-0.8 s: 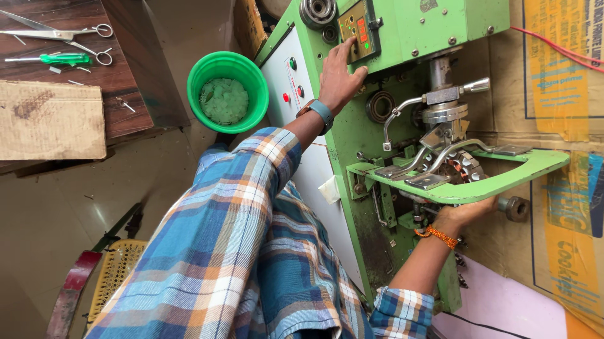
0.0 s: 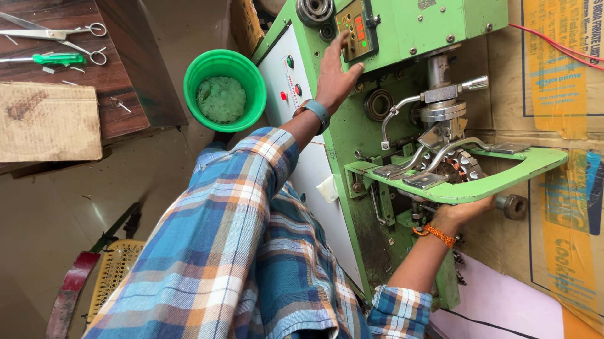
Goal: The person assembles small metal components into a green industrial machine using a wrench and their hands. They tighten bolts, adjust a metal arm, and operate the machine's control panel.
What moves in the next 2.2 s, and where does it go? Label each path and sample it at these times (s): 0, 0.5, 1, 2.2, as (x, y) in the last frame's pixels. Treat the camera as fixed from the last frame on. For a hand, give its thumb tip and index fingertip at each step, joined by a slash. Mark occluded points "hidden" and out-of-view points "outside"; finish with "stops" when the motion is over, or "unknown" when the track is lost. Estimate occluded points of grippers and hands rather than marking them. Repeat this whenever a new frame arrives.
green metal guard frame: (467, 178) (472, 178) (464, 181) (461, 161)
left hand: (363, 64)/(348, 21) (342, 43)/(343, 17) (308, 97)/(290, 85) (277, 114)/(276, 106)

